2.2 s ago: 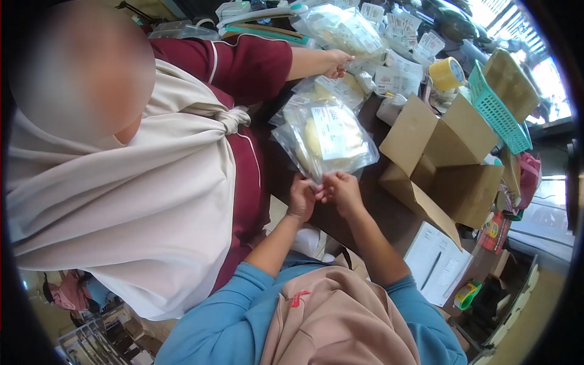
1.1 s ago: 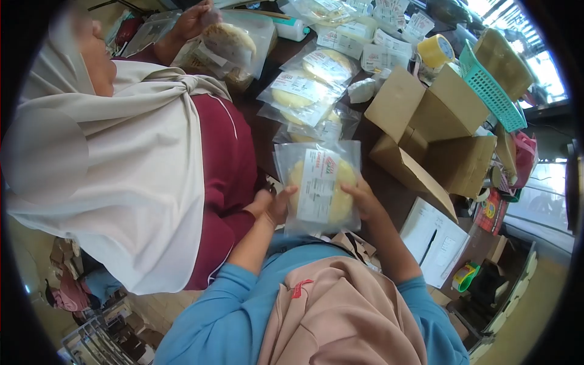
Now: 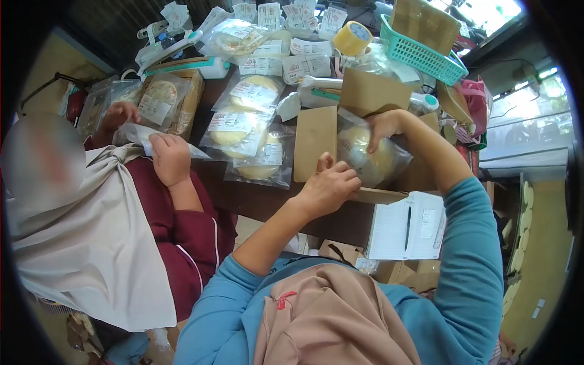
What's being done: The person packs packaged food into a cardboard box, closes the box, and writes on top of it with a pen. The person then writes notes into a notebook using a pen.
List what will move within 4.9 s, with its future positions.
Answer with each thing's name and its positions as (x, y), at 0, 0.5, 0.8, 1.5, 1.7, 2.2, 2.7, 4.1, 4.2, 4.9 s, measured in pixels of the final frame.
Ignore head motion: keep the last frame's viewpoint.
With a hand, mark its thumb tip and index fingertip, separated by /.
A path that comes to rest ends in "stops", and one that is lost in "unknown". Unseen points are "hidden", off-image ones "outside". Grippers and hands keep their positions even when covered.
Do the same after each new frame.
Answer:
brown cardboard box: (367, 141) (365, 157) (368, 166) (364, 169) (370, 159) (370, 159) (387, 174) stops
first stack of bagged flatbreads: (367, 153) (350, 160) (357, 166) (405, 149) (383, 159) (357, 175) (357, 175) hidden hidden hidden
second stack of bagged flatbreads: (233, 128) (233, 128) (233, 128) (233, 128) (233, 128) (233, 128) (233, 128) (391, 155) (391, 162) (384, 163)
left hand: (354, 194)/(354, 189) (346, 189)/(341, 189) (347, 194)/(342, 193) (352, 206)/(344, 192) (352, 205)/(344, 191) (352, 207)/(346, 196) (259, 166)/(259, 169) (378, 128)/(374, 116) (385, 132)/(379, 121) (366, 184)/(364, 181)
right hand: (371, 154)/(360, 139) (367, 151)/(367, 147) (378, 151)/(378, 153) (432, 115)/(438, 123) (409, 134)/(414, 132) (401, 196)/(399, 187) (373, 175)/(376, 174) (417, 201)/(418, 203) (415, 202)/(413, 203) (374, 182)/(371, 162)

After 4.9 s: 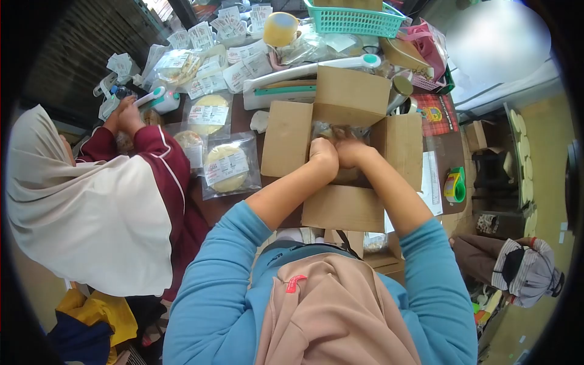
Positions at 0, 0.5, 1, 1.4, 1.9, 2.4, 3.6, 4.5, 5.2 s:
brown cardboard box: (345, 151) (345, 151) (345, 151) (345, 151) (345, 151) (345, 151) (345, 151) (335, 176) (348, 193)
second stack of bagged flatbreads: (340, 137) (322, 157) (322, 157) (322, 157) (322, 157) hidden hidden hidden hidden
flatbread in a clear labelled bag: (208, 114) (208, 114) (209, 115) (237, 153) (214, 136) (317, 150) (342, 149) hidden hidden
flatbread in a clear labelled bag: (227, 166) (221, 168) (232, 165) (238, 183) (213, 188) hidden hidden hidden hidden
left hand: (328, 163)/(326, 161) (224, 187)/(220, 192) (210, 203)/(203, 193) (211, 206)/(213, 196) (201, 194)/(216, 185) (287, 131)/(290, 115) (326, 156)/(324, 150) (339, 202)/(337, 182) (331, 214)/(328, 184)
right hand: (338, 158)/(330, 140) (256, 117)/(260, 116) (223, 124)/(228, 125) (247, 178)/(252, 181) (198, 164)/(204, 166) (394, 172)/(398, 181) (358, 165)/(356, 149) (357, 141)/(353, 136) (367, 180)/(361, 166)

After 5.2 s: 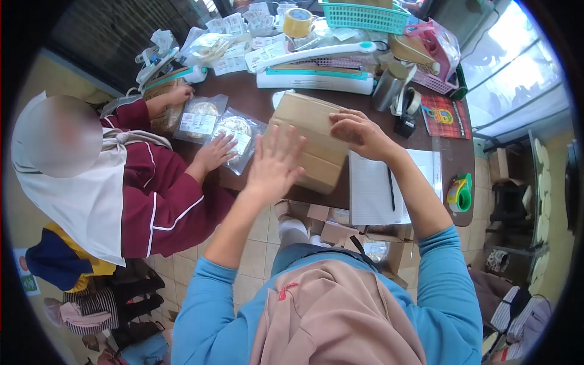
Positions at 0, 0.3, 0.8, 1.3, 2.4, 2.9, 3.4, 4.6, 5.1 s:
brown cardboard box: (308, 141) (313, 133) (334, 124) (319, 115) (261, 90) (261, 90) (289, 102) (366, 127) (314, 121)
green and yellow tape dispenser: (460, 193) (460, 193) (460, 193) (444, 147) (324, 137) (311, 126) (350, 147) (463, 197) (458, 196)
black pen: (391, 190) (391, 190) (391, 190) (391, 190) (391, 190) (391, 190) (391, 190) (391, 190) (408, 165)
left hand: (301, 173)/(299, 140) (299, 167)/(295, 131) (314, 154)/(322, 117) (313, 145)/(318, 118) (297, 112)/(300, 119) (273, 116)/(270, 121) (288, 106)/(281, 114) (346, 177)/(337, 155) (278, 115)/(285, 121)
right hand: (344, 147)/(336, 130) (343, 128)/(336, 106) (427, 158)/(431, 155) (449, 164)/(459, 144) (342, 166)/(334, 123) (324, 150)/(317, 111) (364, 168)/(347, 135) (444, 196)/(455, 185) (391, 165)/(394, 166)

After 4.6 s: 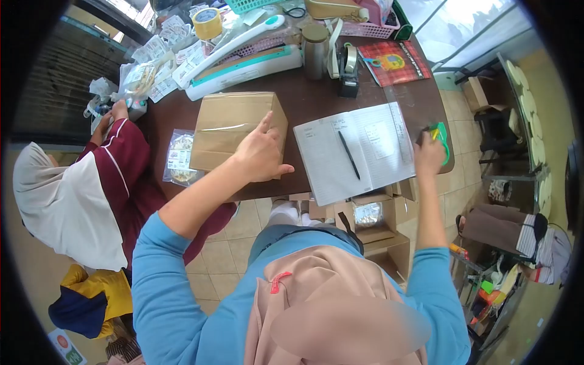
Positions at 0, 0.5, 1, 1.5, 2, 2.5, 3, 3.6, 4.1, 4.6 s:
brown cardboard box: (239, 132) (201, 142) (145, 162) (148, 155) (151, 155) (153, 155) (156, 151) stops
black pen: (349, 155) (353, 129) (294, 100) (228, 122) (229, 123) (230, 124) (234, 123) stops
left hand: (285, 167)/(271, 146) (203, 129)/(216, 129) (215, 145)/(202, 124) (216, 150)/(201, 123) unknown
right hand: (413, 147)/(422, 133) (334, 136)/(338, 136) (275, 84)/(268, 92) (209, 115)/(216, 125) (214, 113)/(217, 125) (213, 114)/(217, 125) (217, 114)/(221, 124) stops

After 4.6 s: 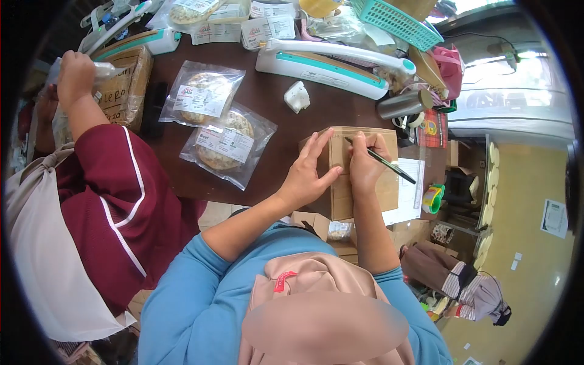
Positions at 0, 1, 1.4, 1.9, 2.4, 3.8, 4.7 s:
black pen: (381, 161) (390, 161) (388, 162) (387, 163) (388, 164) (393, 163) (407, 162)
right hand: (360, 133)/(361, 150) (368, 135)/(370, 149) (365, 134)/(368, 149) (365, 134)/(367, 150) (366, 135)/(369, 151) (372, 135)/(375, 152) (385, 135)/(385, 149)

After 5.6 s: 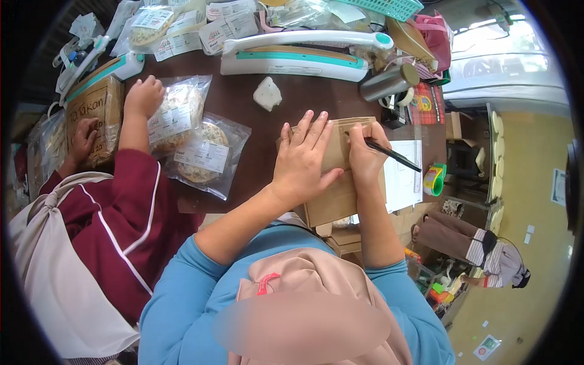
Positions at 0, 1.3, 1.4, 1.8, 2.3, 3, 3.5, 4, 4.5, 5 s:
black pen: (385, 151) (389, 151) (394, 151) (390, 149) (391, 149) (400, 150) (381, 161) (393, 159) (401, 158) (386, 161)
right hand: (354, 124)/(359, 140) (362, 124)/(365, 140) (366, 123)/(370, 140) (364, 122)/(368, 139) (365, 124)/(369, 140) (374, 126)/(378, 144) (351, 138)/(355, 153) (366, 134)/(370, 151) (376, 132)/(379, 150) (360, 135)/(364, 153)

